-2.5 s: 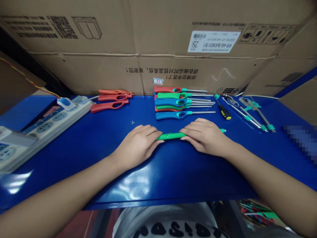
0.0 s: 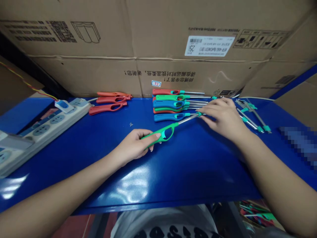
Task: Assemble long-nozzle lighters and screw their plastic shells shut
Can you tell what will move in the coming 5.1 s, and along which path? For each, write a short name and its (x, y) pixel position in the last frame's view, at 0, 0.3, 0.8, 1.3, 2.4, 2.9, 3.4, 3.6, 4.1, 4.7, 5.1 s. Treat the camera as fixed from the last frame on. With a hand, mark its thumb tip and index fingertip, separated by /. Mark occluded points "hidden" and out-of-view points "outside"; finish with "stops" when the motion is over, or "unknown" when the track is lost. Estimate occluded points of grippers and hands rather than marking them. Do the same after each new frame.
green long-nozzle lighter: (166, 132) (170, 138) (169, 143) (169, 146) (178, 137) (178, 133) (182, 133) (182, 135) (183, 137) (182, 141) (182, 141)
black and yellow screwdriver: (221, 112) (221, 112) (221, 112) (221, 112) (221, 112) (221, 112) (223, 112) (224, 109) (233, 91) (147, 119) (147, 120)
left hand: (162, 133)/(153, 147) (165, 142)/(156, 152) (167, 147)/(155, 157) (167, 150)/(155, 160) (160, 148)/(162, 135) (158, 138)/(164, 135) (160, 143)/(165, 134) (159, 142)/(166, 134) (161, 144)/(167, 136) (160, 149)/(167, 145) (161, 149)/(167, 146)
right hand: (200, 116)/(197, 113) (184, 135)/(179, 131) (182, 141)/(178, 140) (180, 144)/(179, 145) (195, 132)/(204, 136) (237, 95)/(234, 94) (219, 112)/(223, 109) (217, 116)/(218, 108) (232, 81)/(224, 86) (149, 118)/(149, 115) (147, 120)/(147, 116)

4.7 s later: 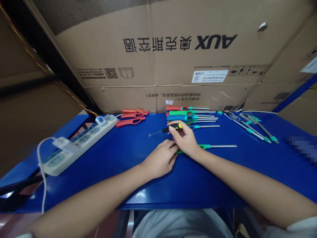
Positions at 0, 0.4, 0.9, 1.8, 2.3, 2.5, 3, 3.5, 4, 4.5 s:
black and yellow screwdriver: (168, 128) (167, 129) (168, 128) (191, 118) (199, 126) (198, 126) (201, 124) (205, 122) (203, 124) (203, 124)
small metal screw: hidden hidden hidden (162, 130) (174, 143) (171, 145) (176, 141) (178, 137) (178, 139) (177, 141)
left hand: (177, 154)/(182, 151) (178, 155)/(183, 152) (178, 155)/(183, 152) (181, 156)/(182, 143) (183, 146)/(180, 141) (180, 144)/(179, 144) (181, 146)/(180, 143) (156, 132)/(159, 133) (145, 135)/(149, 137) (171, 139)/(172, 131)
right hand: (170, 127)/(168, 126) (168, 129)/(166, 127) (168, 128)/(167, 125) (197, 110)/(193, 114) (203, 116)/(198, 121) (202, 116)/(198, 122) (205, 114)/(201, 120) stops

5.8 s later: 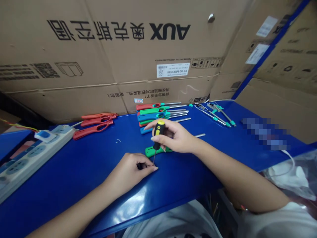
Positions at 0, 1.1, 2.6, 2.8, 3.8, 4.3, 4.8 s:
black and yellow screwdriver: (158, 137) (161, 125) (157, 132) stops
small metal screw: (154, 166) (153, 158) (149, 154) stops
left hand: (157, 167)/(157, 170) (160, 162)/(158, 151) (155, 160)/(156, 152) (155, 159)/(155, 152) (153, 157)/(153, 152) (151, 155)/(152, 155) (153, 160)/(153, 152)
right hand: (151, 140)/(147, 131) (157, 129)/(156, 107) (154, 140)/(152, 116) stops

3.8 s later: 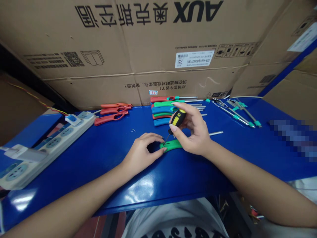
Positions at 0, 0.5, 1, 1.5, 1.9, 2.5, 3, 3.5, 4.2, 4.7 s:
green long-nozzle lighter: (174, 144) (174, 144) (174, 144) (174, 145) (174, 145) (173, 145) (173, 144) (170, 147) (168, 147) (176, 144)
black and yellow screwdriver: (175, 122) (175, 122) (175, 123) (175, 123) (174, 123) (172, 124) (172, 124) (163, 127) (157, 126) (165, 123)
right hand: (172, 129)/(174, 105) (171, 129)/(174, 105) (171, 130)/(172, 106) (171, 131)/(172, 106) (170, 132)/(172, 106) (169, 132)/(170, 107) (169, 133)/(170, 108) (163, 135)/(151, 113) (157, 131)/(147, 114) (157, 127)/(156, 110)

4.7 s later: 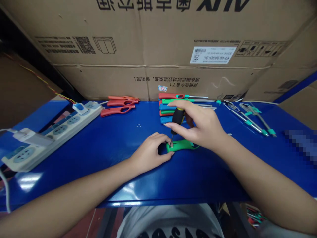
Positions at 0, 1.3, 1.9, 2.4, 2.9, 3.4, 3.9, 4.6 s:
green long-nozzle lighter: (185, 145) (182, 145) (179, 146) (183, 145) (183, 145) (181, 146) (177, 148) (179, 147)
black and yellow screwdriver: (177, 122) (178, 123) (173, 126) (182, 123) (176, 125) (174, 127) (180, 131) (175, 133)
left hand: (172, 152)/(172, 148) (174, 153)/(177, 147) stops
right hand: (168, 125)/(168, 107) (175, 119)/(168, 109) (169, 128)/(161, 113) (174, 125)/(171, 106) (182, 122)/(166, 106) (175, 129)/(162, 111) (171, 139)/(167, 120) (179, 135)/(166, 122)

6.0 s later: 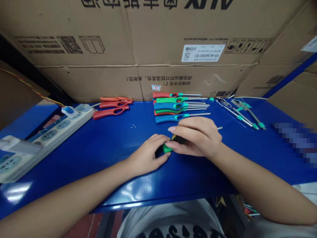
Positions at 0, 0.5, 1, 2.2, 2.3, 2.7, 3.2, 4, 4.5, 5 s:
green long-nozzle lighter: (168, 148) (169, 148) (169, 148) (173, 146) (172, 147) (174, 146) (171, 147) (175, 145) (178, 143) (182, 140)
black and yellow screwdriver: (177, 138) (180, 138) (174, 135) (173, 128) (175, 131) (174, 127) (173, 131) (169, 130) (170, 130) (187, 117)
right hand: (168, 144)/(168, 131) (169, 144)/(169, 131) (164, 141)/(162, 126) (163, 134)/(162, 125) (163, 139)/(162, 125) (163, 134)/(163, 124) (161, 139)/(161, 127) (167, 128)/(153, 122) (174, 123)/(156, 121) (171, 119)/(185, 118)

